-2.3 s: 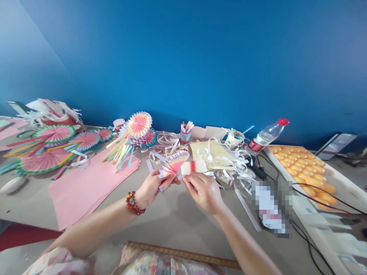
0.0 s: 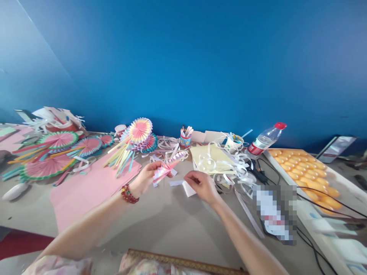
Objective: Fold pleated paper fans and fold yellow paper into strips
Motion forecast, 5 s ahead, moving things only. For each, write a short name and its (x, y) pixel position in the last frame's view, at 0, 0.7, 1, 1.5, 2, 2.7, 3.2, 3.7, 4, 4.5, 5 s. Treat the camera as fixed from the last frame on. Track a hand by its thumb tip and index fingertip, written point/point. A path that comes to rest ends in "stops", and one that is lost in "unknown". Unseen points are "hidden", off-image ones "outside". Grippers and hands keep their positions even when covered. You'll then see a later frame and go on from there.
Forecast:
pink rainbow pleated paper fan: (167, 168) (166, 182) (177, 218) (179, 227) (179, 234) (173, 230) (164, 229) (168, 226) (171, 226) (172, 220) (177, 215)
white card wound with red thread: (190, 187) (198, 180) stops
left hand: (170, 171)/(170, 173) (168, 183)/(171, 181) (170, 199)/(176, 202) (172, 207)/(175, 209) (175, 215)/(180, 216) (176, 210)/(175, 215) (175, 211)/(174, 216) (174, 209)/(173, 214) (179, 207)/(177, 211) (178, 200)/(182, 208) (181, 195)/(181, 203)
right hand: (186, 177)/(186, 182) (187, 201)/(188, 205) (199, 193)/(199, 199) (188, 194)/(191, 200) (186, 191)/(188, 195) (178, 191)/(180, 195) (183, 196)/(184, 202) (185, 197)/(184, 202) (183, 195)/(184, 199) (179, 192)/(177, 192) (184, 204)/(182, 197)

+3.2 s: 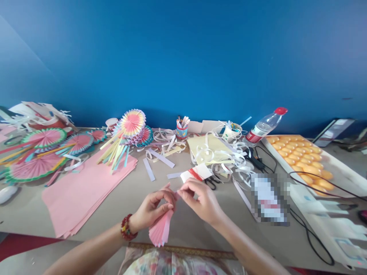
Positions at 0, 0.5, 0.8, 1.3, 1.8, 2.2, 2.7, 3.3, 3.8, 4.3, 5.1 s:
pink rainbow pleated paper fan: (162, 224) (167, 221) (169, 221) (170, 215) (176, 209) (175, 204) (175, 204) (174, 207) (177, 204) (176, 204) (171, 199)
left hand: (174, 205)/(172, 210) (172, 204)/(172, 208) (177, 201)/(175, 205) (176, 194)/(180, 201) (178, 189)/(179, 197) (178, 189)/(179, 195) (162, 178)/(163, 184) (176, 191)/(179, 198) (177, 191)/(178, 197) (169, 191)/(174, 195) (161, 195)/(163, 201)
right hand: (181, 190)/(182, 196) (182, 191)/(182, 196) (181, 189)/(182, 193) (176, 187)/(174, 187) (182, 197)/(180, 190) (182, 194)/(184, 199) (183, 190)/(186, 197) (181, 190)/(184, 197) (181, 190)/(184, 196) (180, 190)/(183, 195) (185, 189)/(187, 193)

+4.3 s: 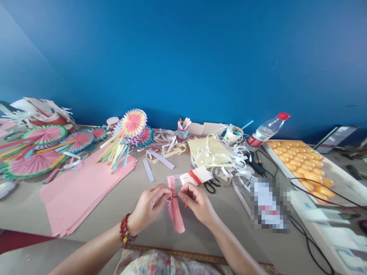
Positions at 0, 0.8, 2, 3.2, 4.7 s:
pink rainbow pleated paper fan: (175, 206) (170, 201) (172, 207) (173, 201) (168, 202)
left hand: (168, 193)/(173, 197) (160, 197)/(161, 203) (158, 195)/(159, 206) (175, 188)/(176, 188) (171, 191)/(168, 195)
right hand: (179, 192)/(183, 198) (184, 191)/(187, 196) (184, 189)/(187, 195) (176, 186)/(177, 190) (178, 192)/(182, 195)

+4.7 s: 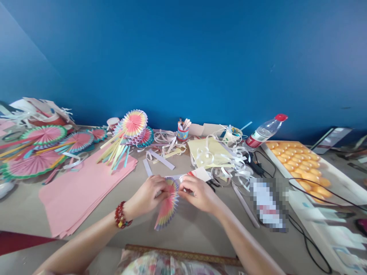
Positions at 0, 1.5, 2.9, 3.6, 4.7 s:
pink rainbow pleated paper fan: (169, 202) (175, 221) (177, 213) (172, 211) (172, 211)
left hand: (171, 192)/(168, 195) (175, 195)/(169, 203) (175, 199)/(177, 201) (173, 199)/(175, 198) (173, 198)/(175, 197)
right hand: (179, 192)/(183, 195) (175, 204)/(175, 199) (182, 201)/(182, 203) (178, 199)/(177, 198) (186, 203)/(185, 203)

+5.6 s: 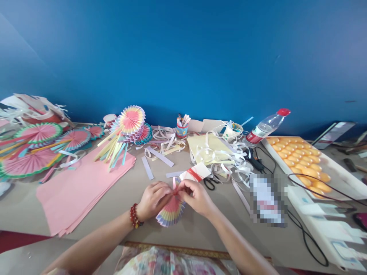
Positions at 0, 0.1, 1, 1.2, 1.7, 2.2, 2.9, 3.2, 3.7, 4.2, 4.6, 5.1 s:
pink rainbow pleated paper fan: (171, 206) (172, 205) (171, 205) (171, 204) (168, 199) (169, 194) (171, 205) (173, 207) (168, 204) (169, 198) (167, 198) (172, 193)
black-handled scissors: (210, 182) (210, 182) (210, 182) (210, 182) (210, 182) (210, 182) (210, 182) (210, 182) (210, 182) (209, 182) (212, 187) (224, 202)
left hand: (171, 193)/(174, 193) (171, 193)/(174, 193) (171, 193)/(173, 193) (170, 192)/(173, 192) (165, 187)/(165, 191) (167, 186)/(168, 189) (178, 188)/(178, 190) (176, 184)/(176, 187) (177, 184)/(176, 188) (176, 178)/(176, 183) (172, 177)/(173, 182) (171, 178)/(174, 181)
right hand: (181, 193)/(179, 194) (186, 194)/(183, 196) (178, 192)/(178, 195) (179, 191)/(180, 196) (183, 192)/(187, 198) (187, 190)/(189, 196) (176, 185)/(177, 187) (177, 183)/(177, 185) (180, 179)/(177, 180) (214, 184)/(211, 180) (221, 190)/(216, 187) (234, 207)/(226, 201)

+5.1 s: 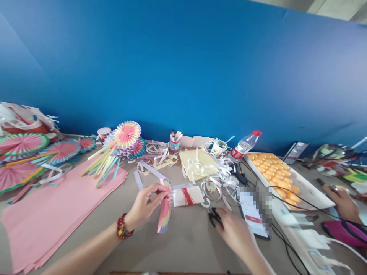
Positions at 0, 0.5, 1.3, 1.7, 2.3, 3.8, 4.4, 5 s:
pink rainbow pleated paper fan: (165, 208) (169, 203) (173, 207) (172, 216) (170, 212) (172, 224) (172, 223) (173, 226)
black-handled scissors: (214, 217) (240, 236) (195, 220) (193, 217) (197, 218) (189, 211) (188, 208) (188, 212)
left hand: (165, 192)/(167, 196) (164, 188)/(167, 192) (168, 186)/(169, 191) (168, 190)/(172, 196) (169, 192)/(172, 197) (176, 194)/(173, 202) (175, 192)/(172, 200) (177, 195)/(173, 204)
right hand: (224, 221)/(217, 216) (239, 243)/(245, 246) (198, 232)/(206, 225) (197, 230)/(203, 223) (203, 231)/(207, 224) (190, 222)/(198, 211) (191, 216)/(197, 208) (190, 223)/(197, 212)

